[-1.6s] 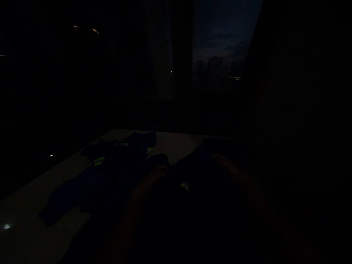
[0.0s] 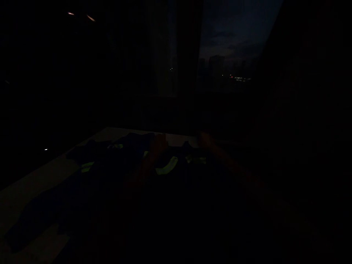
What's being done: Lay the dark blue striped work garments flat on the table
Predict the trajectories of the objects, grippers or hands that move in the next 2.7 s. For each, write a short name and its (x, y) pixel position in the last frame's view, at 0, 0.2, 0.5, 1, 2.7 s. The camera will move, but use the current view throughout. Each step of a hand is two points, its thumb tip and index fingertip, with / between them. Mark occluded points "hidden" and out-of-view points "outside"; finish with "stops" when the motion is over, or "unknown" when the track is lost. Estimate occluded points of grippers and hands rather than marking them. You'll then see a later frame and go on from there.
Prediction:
dark blue work jacket with reflective stripes: (179, 194) (181, 190) (180, 194) (181, 199) (182, 238)
right hand: (198, 139)/(195, 134) (195, 159)/(193, 154) (195, 175)/(193, 167) (199, 181)/(195, 173) outside

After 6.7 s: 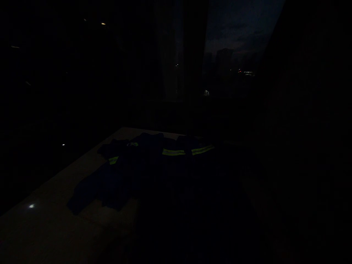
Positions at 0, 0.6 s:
left hand: (147, 231)/(145, 222) (190, 207)/(192, 195)
right hand: (236, 220)/(238, 213) (202, 207)/(199, 205)

